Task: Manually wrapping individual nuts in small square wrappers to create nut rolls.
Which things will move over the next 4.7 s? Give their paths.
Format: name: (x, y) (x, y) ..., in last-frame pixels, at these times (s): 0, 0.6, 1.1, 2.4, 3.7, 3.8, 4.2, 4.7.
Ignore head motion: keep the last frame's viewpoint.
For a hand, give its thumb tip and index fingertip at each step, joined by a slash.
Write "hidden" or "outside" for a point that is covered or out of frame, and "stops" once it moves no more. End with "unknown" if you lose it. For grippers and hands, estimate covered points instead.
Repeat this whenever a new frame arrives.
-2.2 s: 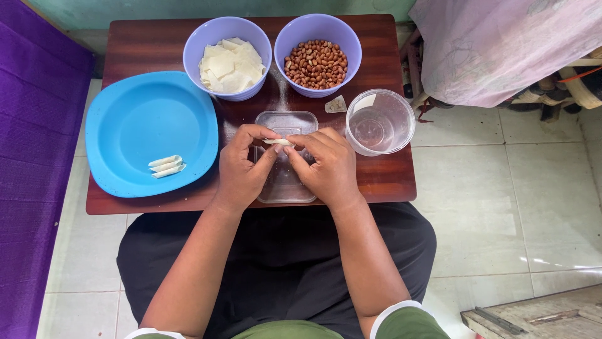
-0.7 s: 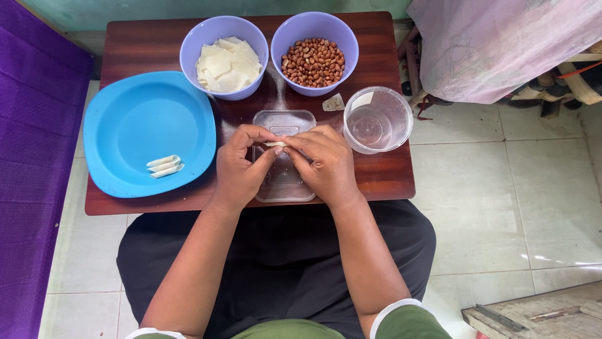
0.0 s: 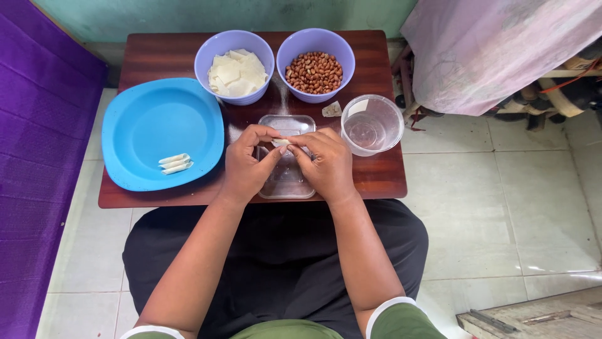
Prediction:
white wrapped nut roll: (280, 141) (283, 145) (281, 142) (163, 154) (169, 156) stops
left hand: (285, 147)/(277, 136) (283, 148)/(279, 145) (269, 145)/(270, 145) (136, 156)/(142, 144) (148, 159)/(153, 143) (147, 160)/(153, 144) (153, 164)/(155, 150) (158, 164)/(162, 158)
right hand: (290, 145)/(287, 140) (285, 151)/(284, 147) (286, 147)/(285, 144) (162, 152)/(161, 151) (162, 153)/(163, 151) (163, 153)/(163, 151) (162, 154)/(166, 152) (167, 153)/(164, 151)

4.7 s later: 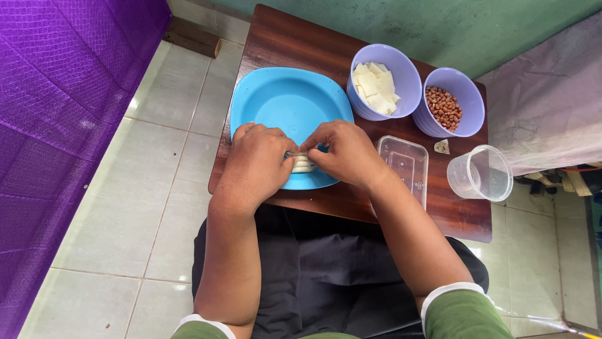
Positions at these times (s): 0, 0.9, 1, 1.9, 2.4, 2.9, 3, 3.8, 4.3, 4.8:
left hand: (290, 159)/(293, 153) (296, 167)/(299, 155) (299, 169)/(302, 155) (383, 203)/(391, 184) (405, 158)/(407, 118) (397, 124)/(364, 104) (397, 124)/(370, 101) (420, 165)/(430, 165) (426, 163)/(439, 162) (426, 171)/(436, 160)
right hand: (312, 152)/(302, 147) (311, 163)/(305, 147) (312, 168)/(308, 148) (389, 205)/(398, 182) (425, 161)/(433, 136) (390, 132)/(376, 103) (391, 132)/(377, 99) (425, 167)/(431, 155) (418, 172)/(427, 149) (428, 165)/(436, 149)

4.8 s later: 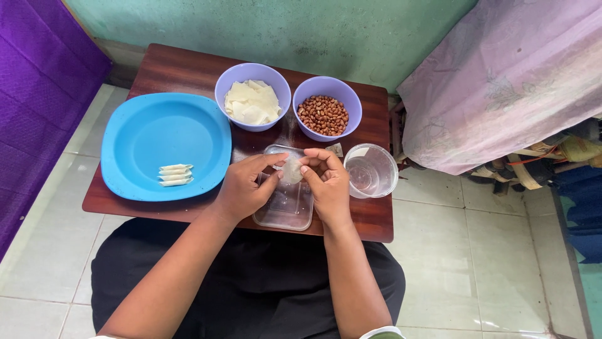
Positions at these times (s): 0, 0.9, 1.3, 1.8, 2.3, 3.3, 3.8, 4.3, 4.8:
left hand: (283, 171)/(287, 159) (280, 170)/(284, 163) (280, 170)/(283, 164) (282, 168)/(287, 167) (284, 169)/(285, 169) (278, 169)/(282, 172) (277, 172)/(281, 177) (276, 171)/(280, 171) (281, 171)/(279, 168)
right hand: (301, 166)/(307, 150) (297, 171)/(305, 149) (293, 173)/(302, 150) (292, 173)/(302, 150) (292, 172)/(300, 151) (297, 169)/(301, 153) (295, 173)/(303, 148) (291, 174)/(298, 152) (290, 174)/(296, 153)

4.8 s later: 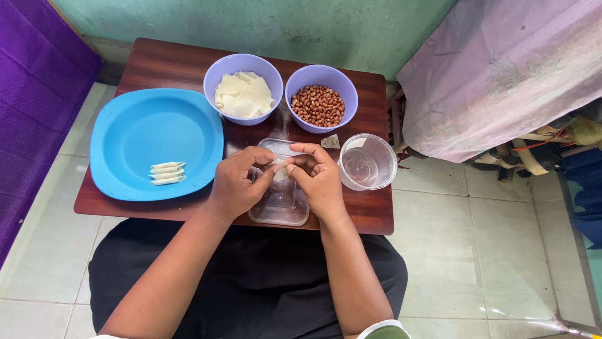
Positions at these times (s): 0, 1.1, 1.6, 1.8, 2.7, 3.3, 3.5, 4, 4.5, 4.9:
left hand: (277, 164)/(275, 160) (274, 164)/(276, 161) (274, 170)/(277, 162) (272, 172)/(278, 158) (267, 172)/(271, 154) (272, 178)/(278, 156) (264, 169)/(268, 151) (266, 161)/(265, 153) (267, 164)/(264, 155) (271, 165)/(265, 153)

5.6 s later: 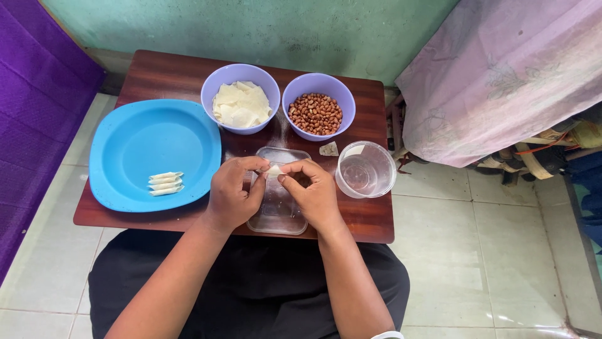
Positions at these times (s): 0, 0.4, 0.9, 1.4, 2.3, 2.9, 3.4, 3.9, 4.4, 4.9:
left hand: (265, 171)/(268, 166) (270, 179)/(273, 162) (279, 178)/(278, 174) (275, 173)/(278, 178) (269, 167)/(272, 174) (276, 174)/(276, 170) (270, 173)/(274, 179) (270, 175)/(271, 183) (272, 169)/(272, 172) (273, 171)/(276, 170)
right hand: (279, 178)/(281, 168) (293, 174)/(290, 170) (286, 174)/(284, 169) (285, 179)/(283, 165) (280, 172)/(279, 164) (286, 169)/(286, 161) (278, 174)/(282, 159) (281, 170)/(281, 164) (284, 170)/(283, 161) (284, 175)/(282, 166)

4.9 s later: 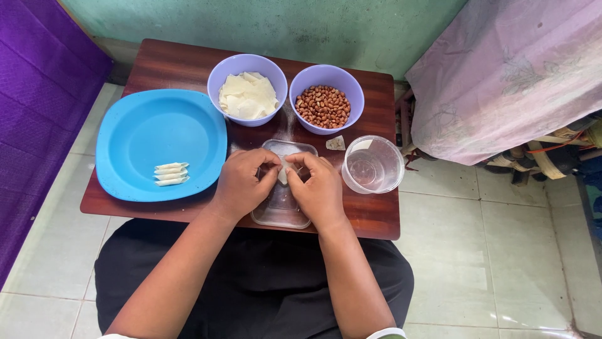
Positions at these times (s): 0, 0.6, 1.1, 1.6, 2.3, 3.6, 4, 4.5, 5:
reddish-brown peanut: hidden hidden hidden hidden hidden hidden hidden (277, 181) (300, 173)
left hand: (278, 166)/(281, 165) (276, 169)/(283, 163) (273, 172)/(283, 163) (278, 178)/(284, 165) (305, 168)/(309, 165) (323, 110)/(321, 110) (320, 111)/(320, 110) (276, 180)/(287, 178) (278, 163)/(281, 154)
right hand: (289, 170)/(287, 161) (286, 178)/(283, 160) (285, 179)/(283, 159) (289, 172)/(285, 154) (339, 169)/(334, 163) (332, 121)/(333, 118) (333, 119)/(335, 119) (279, 183)/(279, 184) (299, 170)/(299, 170)

